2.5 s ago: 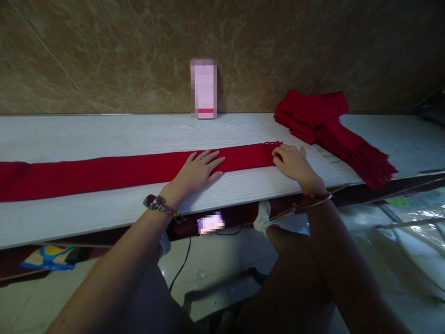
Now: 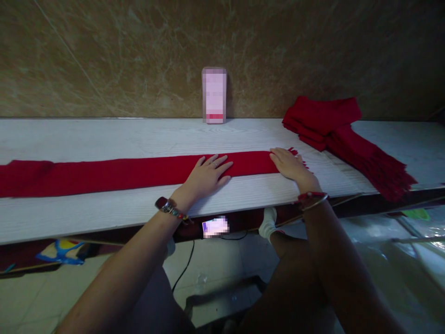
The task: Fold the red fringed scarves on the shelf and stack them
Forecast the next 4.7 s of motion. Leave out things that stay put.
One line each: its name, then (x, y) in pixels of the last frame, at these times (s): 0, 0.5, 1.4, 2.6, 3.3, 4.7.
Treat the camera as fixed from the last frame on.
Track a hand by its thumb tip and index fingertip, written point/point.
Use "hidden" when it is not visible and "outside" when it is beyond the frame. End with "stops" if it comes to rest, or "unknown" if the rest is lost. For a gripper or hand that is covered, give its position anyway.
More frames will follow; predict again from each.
left hand: (230, 176)/(232, 163) (230, 176)/(231, 163) (228, 176)/(221, 157) (222, 174)/(229, 166) (230, 180)/(232, 164) unknown
right hand: (271, 155)/(265, 152) (254, 161)/(249, 150) (233, 167)/(232, 153) (281, 174)/(273, 165) (281, 169)/(267, 163) (176, 188)/(166, 174)

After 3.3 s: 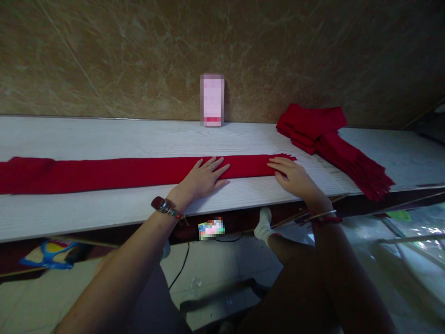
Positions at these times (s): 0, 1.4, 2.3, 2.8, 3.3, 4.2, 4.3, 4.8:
long red fringed scarf: (177, 171) (177, 171) (172, 173) (171, 174) (172, 173) (166, 170) stops
right hand: (275, 171)/(262, 165) (174, 187)/(165, 173) (182, 185)/(174, 172) (187, 182)/(177, 172) (196, 174)/(179, 172) (204, 171)/(179, 173) (204, 172)/(180, 175) (201, 176)/(179, 178)

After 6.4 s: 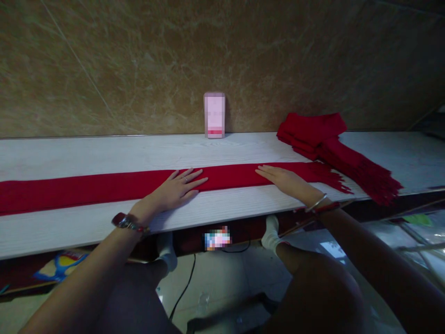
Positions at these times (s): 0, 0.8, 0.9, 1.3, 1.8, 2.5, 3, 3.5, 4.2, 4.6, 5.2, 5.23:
left hand: (198, 190)/(206, 180) (243, 184)/(245, 172) (242, 186)/(244, 174) (241, 184)/(244, 175) (242, 189)/(244, 174) (242, 189)/(243, 174) (242, 189)/(243, 175) (242, 189)/(243, 175) (238, 189)/(241, 176) unknown
right hand: (272, 177)/(254, 173) (295, 178)/(278, 172) (303, 179)/(284, 172) (302, 177)/(281, 165) (313, 181)/(295, 174) (319, 175)/(301, 170) (318, 180)/(304, 176) (321, 179)/(307, 174) (316, 172)/(309, 166) (309, 175)/(304, 171) (312, 175)/(306, 173) (316, 175)/(310, 174)

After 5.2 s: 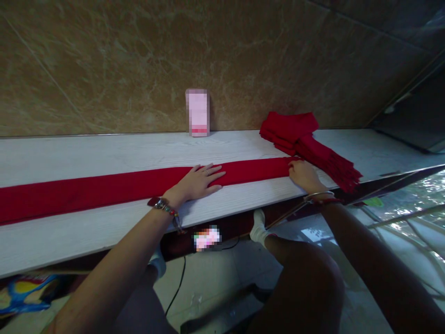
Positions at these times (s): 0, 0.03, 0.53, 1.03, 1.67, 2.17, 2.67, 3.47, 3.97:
long red fringed scarf: (159, 182) (159, 182) (159, 182) (159, 182) (159, 182) (159, 182) (159, 182) (121, 185) (126, 186)
left hand: (221, 186)/(224, 173) (221, 186)/(224, 173) (222, 186)/(224, 172) (146, 190)/(149, 175) unknown
right hand: (292, 169)/(287, 167) (295, 169)/(290, 168) (248, 170)/(243, 161) (245, 171)/(238, 164) (184, 191)/(176, 180) (160, 193)/(150, 179) (37, 224)/(24, 213) outside (1, 221)/outside

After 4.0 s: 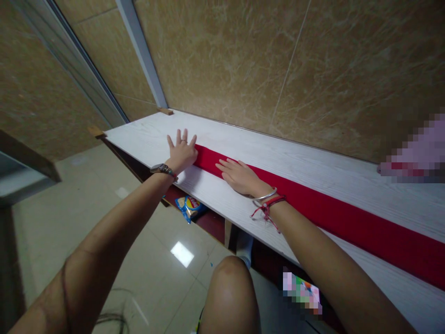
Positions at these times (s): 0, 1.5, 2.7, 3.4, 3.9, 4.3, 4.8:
long red fringed scarf: (288, 192) (348, 221) (351, 198) hidden (329, 188) (310, 189) (317, 195)
left hand: (198, 150)/(196, 138) (345, 218)/(335, 204) (347, 175)/(344, 174) outside unknown
right hand: (221, 174)/(215, 165) outside (406, 221)/(381, 206) unknown

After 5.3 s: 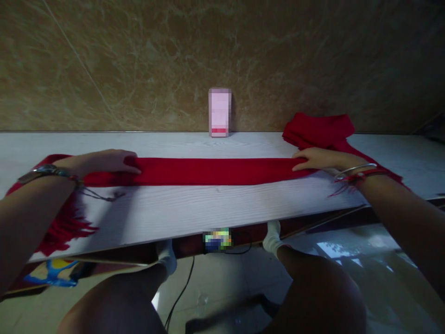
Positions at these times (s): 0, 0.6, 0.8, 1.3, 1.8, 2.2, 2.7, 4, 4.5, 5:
long red fringed scarf: (149, 172) (146, 172) (146, 172) (146, 172) (146, 172) (146, 172) (146, 171) (166, 172) (176, 170) (176, 170)
left hand: (145, 172)/(134, 169) (201, 174)/(204, 162) (203, 177)/(207, 165) (202, 176)/(204, 164) (204, 178)/(207, 166) (188, 174)/(190, 163) (43, 177)/(57, 168) (75, 177)/(84, 167) (105, 173)/(105, 164) unknown
right hand: (289, 170)/(293, 169) (265, 163)/(259, 153) (269, 168)/(260, 160) (236, 174)/(227, 162) (289, 161)/(284, 156) (239, 173)/(230, 164) (251, 162)/(247, 161) (126, 169)/(118, 169) (138, 182)/(131, 174) (276, 165)/(271, 158)

